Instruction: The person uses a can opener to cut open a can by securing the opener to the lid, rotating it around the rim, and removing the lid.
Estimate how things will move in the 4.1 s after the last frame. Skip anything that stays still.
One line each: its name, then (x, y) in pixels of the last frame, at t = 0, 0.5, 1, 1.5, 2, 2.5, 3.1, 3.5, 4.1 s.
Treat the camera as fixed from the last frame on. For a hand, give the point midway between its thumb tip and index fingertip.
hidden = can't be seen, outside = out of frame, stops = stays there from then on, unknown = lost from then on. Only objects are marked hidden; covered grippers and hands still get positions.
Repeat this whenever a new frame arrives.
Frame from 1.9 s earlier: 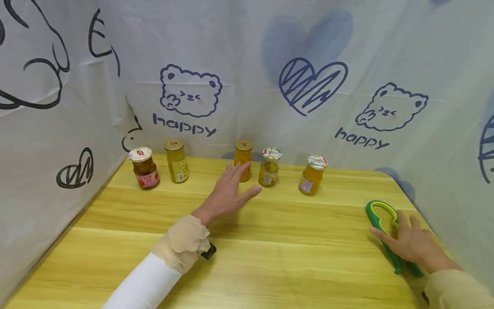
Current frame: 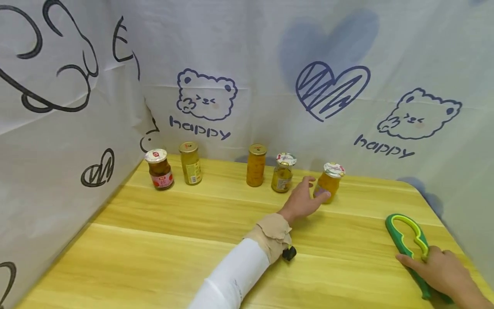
green and yellow jar opener: (413, 247) (414, 250) (415, 251) (416, 251) (420, 246) (415, 246) (417, 232) (416, 222) (398, 210)
orange jam jar with purple label: (328, 185) (328, 184) (331, 185) (334, 189) (340, 198) (347, 205) (351, 212) (353, 216) (358, 224)
white patterned jar lid: (334, 169) (334, 171) (334, 171) (338, 176) (345, 184) (352, 192) (357, 199) (359, 203) (365, 210)
left hand: (317, 183) (324, 180) (331, 177) (333, 184) (340, 191) (346, 197) (350, 204) (352, 209) (358, 215)

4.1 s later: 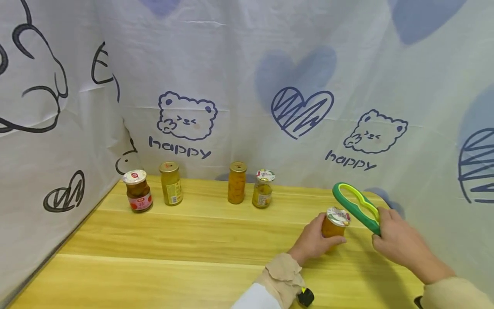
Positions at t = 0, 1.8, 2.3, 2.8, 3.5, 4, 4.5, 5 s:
green and yellow jar opener: (366, 215) (344, 219) (343, 221) (345, 222) stops
orange jam jar with purple label: (333, 230) (338, 235) (338, 236) (341, 238) stops
white patterned jar lid: (338, 216) (346, 218) (345, 219) (347, 220) stops
left hand: (333, 222) (340, 227) (340, 229) (340, 231) (345, 231) stops
right hand: (370, 217) (349, 222) (350, 229) (351, 230) (351, 228) (354, 225) stops

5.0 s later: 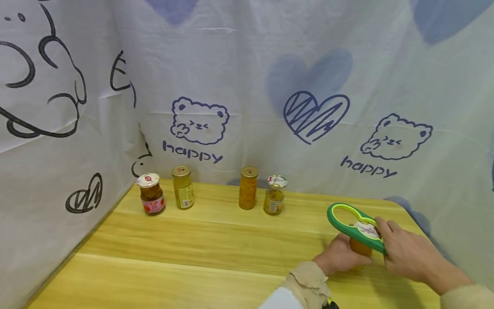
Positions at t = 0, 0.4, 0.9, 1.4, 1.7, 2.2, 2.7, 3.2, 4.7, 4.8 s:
green and yellow jar opener: (365, 232) (366, 230) (366, 230) (367, 231) (367, 230) (371, 227) (374, 224) (372, 220) (345, 222) (347, 221)
orange jam jar with purple label: (360, 246) (362, 245) (363, 246) (363, 248) (363, 246) (366, 243) (369, 242) (366, 244) (374, 238) (374, 238)
white patterned jar lid: (367, 230) (368, 228) (369, 229) (369, 229) (370, 228) (374, 225) (377, 223) (376, 219) (338, 220) (340, 221)
left hand: (364, 244) (367, 243) (366, 241) (365, 241) (366, 243) (366, 243) (372, 237) (356, 228) (337, 216) (337, 216)
right hand: (372, 233) (372, 231) (373, 230) (373, 231) (374, 229) (378, 226) (381, 225) (373, 225) (329, 238) (329, 237)

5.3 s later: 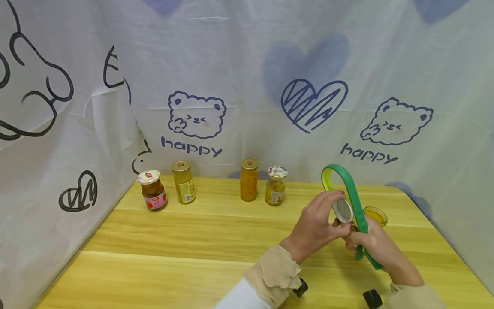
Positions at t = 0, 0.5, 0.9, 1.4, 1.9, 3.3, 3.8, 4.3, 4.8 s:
green and yellow jar opener: (350, 210) (382, 200) (399, 200) (403, 199) (404, 201) (391, 203) stops
white patterned jar lid: (343, 210) (348, 213) (370, 250) (384, 278) hidden (370, 267) stops
left hand: (339, 206) (347, 212) (369, 250) (383, 277) (378, 273) (364, 247) (310, 194) (293, 180) (286, 176)
right hand: (336, 228) (362, 210) (375, 207) (380, 206) (380, 206) (372, 209) (370, 211) stops

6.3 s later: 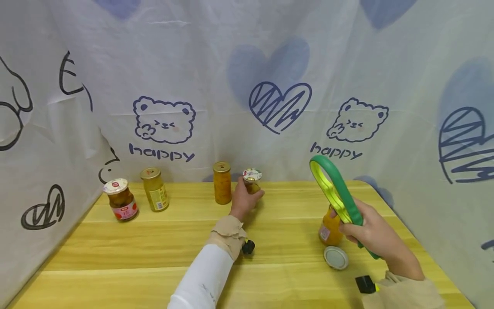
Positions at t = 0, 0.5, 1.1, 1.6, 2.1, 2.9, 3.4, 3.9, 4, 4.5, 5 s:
green and yellow jar opener: (342, 199) (339, 200) (332, 203) (324, 205) (310, 208) (301, 215) stops
small yellow-green jam jar: (252, 187) (257, 193) (266, 205) (276, 219) (286, 227) (296, 236) stops
white patterned jar lid: (252, 174) (258, 180) (266, 190) (279, 200) (289, 209) (303, 213) stops
left hand: (253, 183) (259, 187) (267, 197) (279, 206) (292, 216) (302, 227) (305, 226) stops
right hand: (329, 215) (326, 216) (319, 216) (314, 213) (310, 215) (308, 216) (307, 217) (308, 216) (308, 216) (308, 218) (306, 223)

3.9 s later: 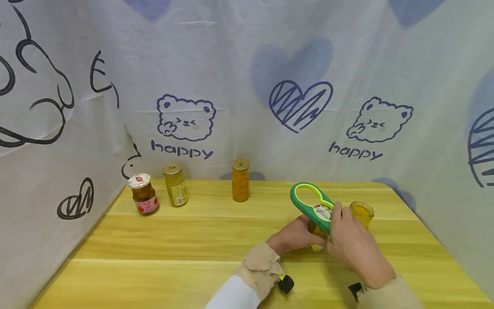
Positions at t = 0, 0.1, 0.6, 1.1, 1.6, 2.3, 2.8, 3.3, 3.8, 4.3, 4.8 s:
right hand: (328, 215) (328, 216) (328, 218) (326, 223) (326, 225) (328, 222) (329, 219) (331, 218) stops

